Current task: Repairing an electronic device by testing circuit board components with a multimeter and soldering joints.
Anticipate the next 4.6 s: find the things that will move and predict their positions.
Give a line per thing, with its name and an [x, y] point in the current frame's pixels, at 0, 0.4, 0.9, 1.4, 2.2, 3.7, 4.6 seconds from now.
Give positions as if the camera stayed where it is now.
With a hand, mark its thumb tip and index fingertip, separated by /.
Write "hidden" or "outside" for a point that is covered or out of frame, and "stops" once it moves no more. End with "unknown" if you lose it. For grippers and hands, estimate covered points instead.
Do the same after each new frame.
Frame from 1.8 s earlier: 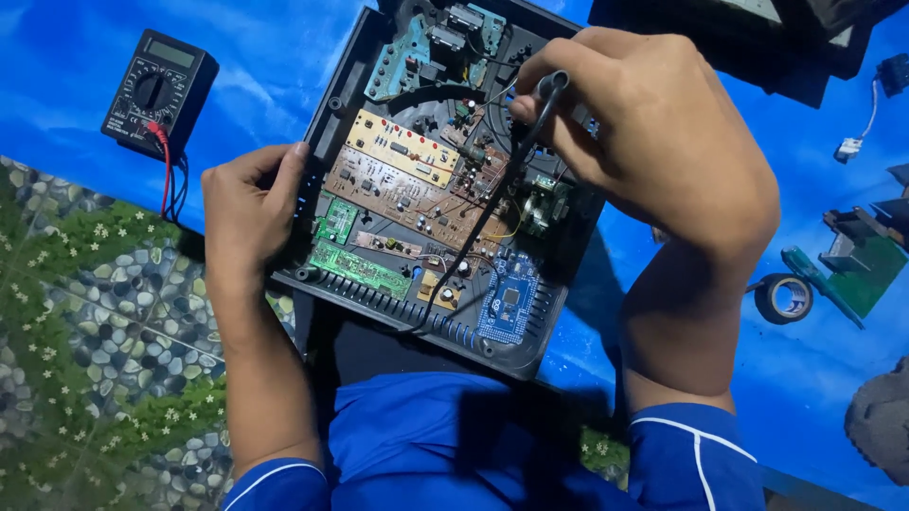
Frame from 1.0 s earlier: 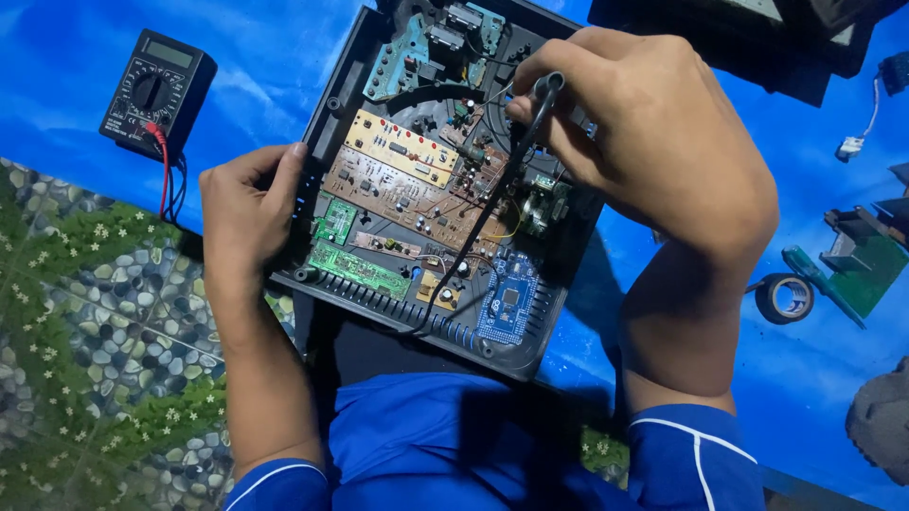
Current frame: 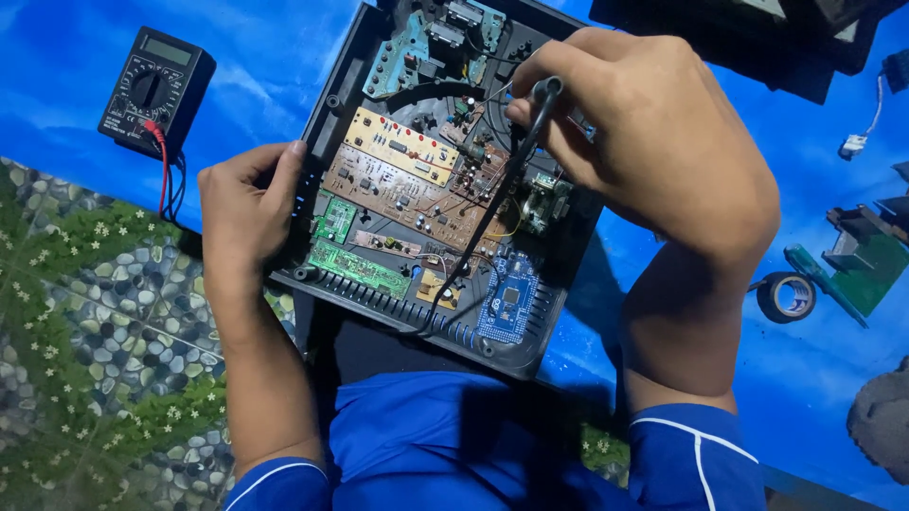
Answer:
corded soldering iron with gray handle: [543, 94] [538, 95] [538, 116] [541, 168] [536, 158] stops
right hand: [529, 114]/[530, 84] [529, 113]/[530, 84] [532, 136]/[532, 102] [536, 192]/[521, 165] [528, 189]/[519, 165] [561, 189]/[523, 154] [560, 189]/[524, 154]

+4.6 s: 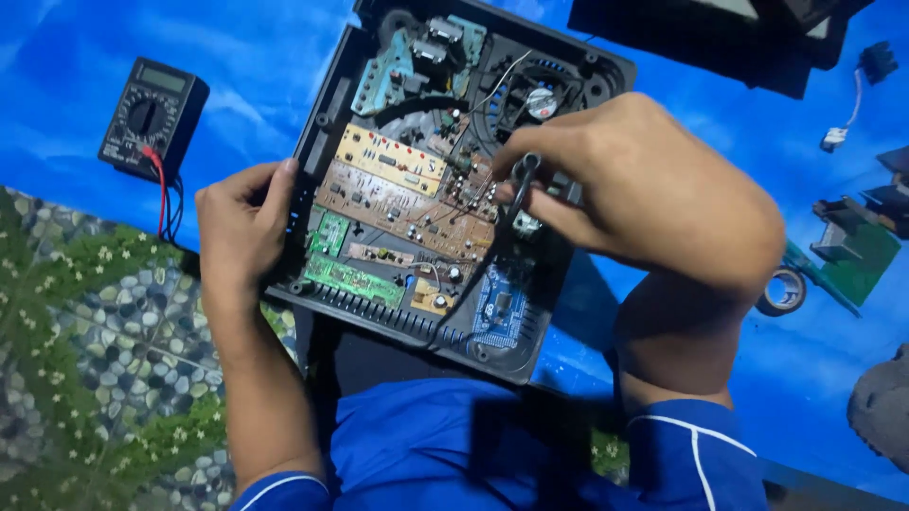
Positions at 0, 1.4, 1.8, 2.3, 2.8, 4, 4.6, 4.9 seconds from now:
corded soldering iron with gray handle: [523, 170] [504, 127] [512, 125] [504, 119] [509, 118] [503, 126] stops
left hand: [288, 168]/[282, 163] [278, 142]/[270, 141] [277, 135]/[285, 139] [275, 127]/[282, 132] [270, 125]/[281, 129] stops
right hand: [542, 199]/[506, 167] [524, 166]/[518, 149] [513, 158]/[508, 144] [515, 153]/[506, 141] [514, 154]/[505, 141] stops

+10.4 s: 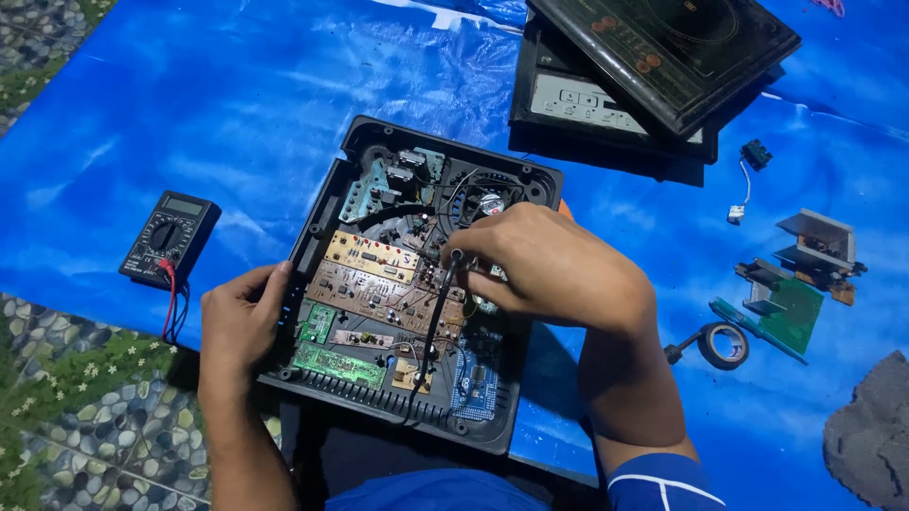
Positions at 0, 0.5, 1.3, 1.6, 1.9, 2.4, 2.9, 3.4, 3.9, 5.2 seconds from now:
corded soldering iron with gray handle: [456, 258] [458, 256] [459, 261] [457, 259] [468, 269] [533, 227] [597, 206] [540, 239] [537, 240] [532, 249]
left hand: [281, 269]/[287, 273] [283, 269]/[288, 273] [283, 272]/[287, 275] [282, 275]/[288, 278] [283, 283]/[274, 281] [288, 288]/[280, 286] stops
right hand: [467, 273]/[451, 259] [467, 273]/[455, 261] [468, 274]/[453, 265] [469, 270]/[455, 265] [491, 291]/[460, 263] [538, 241]/[517, 221] [587, 213]/[595, 197] [534, 257]/[537, 241] [534, 259]/[536, 240] [528, 265]/[529, 249]

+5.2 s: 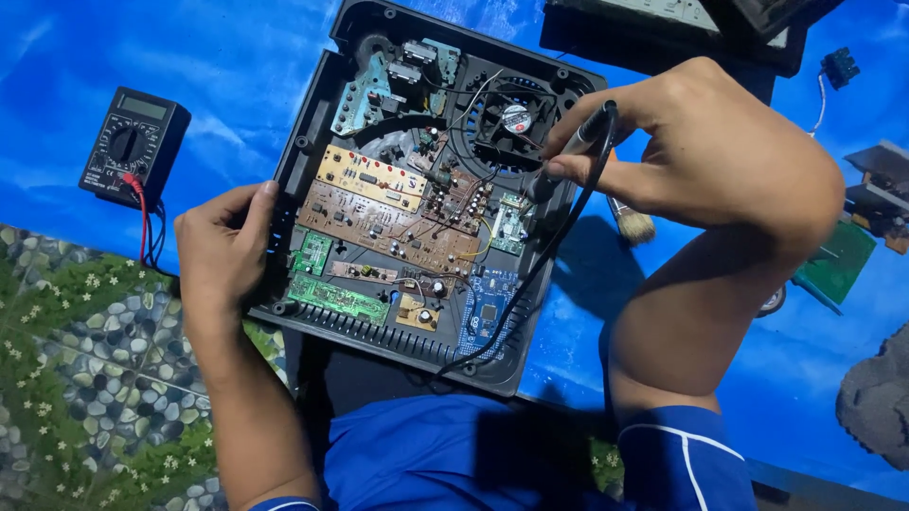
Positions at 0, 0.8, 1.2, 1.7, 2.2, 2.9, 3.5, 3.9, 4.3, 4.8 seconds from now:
corded soldering iron with gray handle: [570, 150] [573, 151] [574, 151] [566, 149] [560, 145] [572, 119] [551, 152] [560, 189] [558, 209] [563, 225]
left hand: [268, 190]/[260, 186] [266, 189]/[260, 186] [266, 188]/[257, 186] [264, 190]/[255, 185] [268, 189]/[260, 187] [284, 178]/[288, 185] [292, 182]/[291, 189] [299, 181]/[299, 192] [294, 172]/[296, 185] [293, 169]/[299, 185]
right hand: [563, 173]/[565, 150] [573, 176]/[576, 150] [573, 176]/[576, 150] [562, 175]/[562, 150] [560, 168]/[553, 147] [551, 146]/[551, 140] [536, 164]/[550, 154] [544, 192]/[555, 186] [538, 213]/[539, 204] [547, 227]/[545, 213]

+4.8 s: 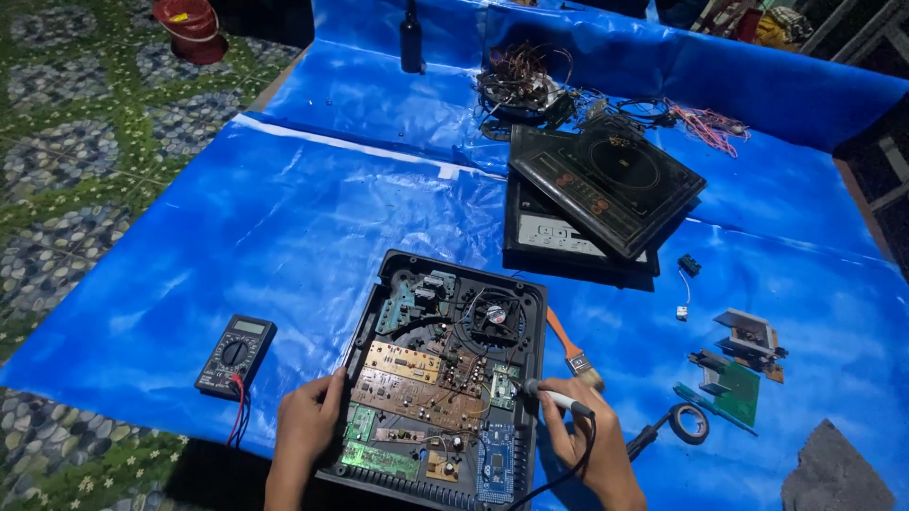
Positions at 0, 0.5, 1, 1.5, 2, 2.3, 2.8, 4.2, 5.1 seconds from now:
right hand: [544, 400]/[540, 390] [551, 399]/[544, 389] [544, 398]/[541, 388] [557, 379]/[548, 375] [558, 388]/[548, 385] [557, 389]/[549, 387] [556, 390]/[548, 386] [546, 396]/[539, 395] [536, 399]/[534, 396]

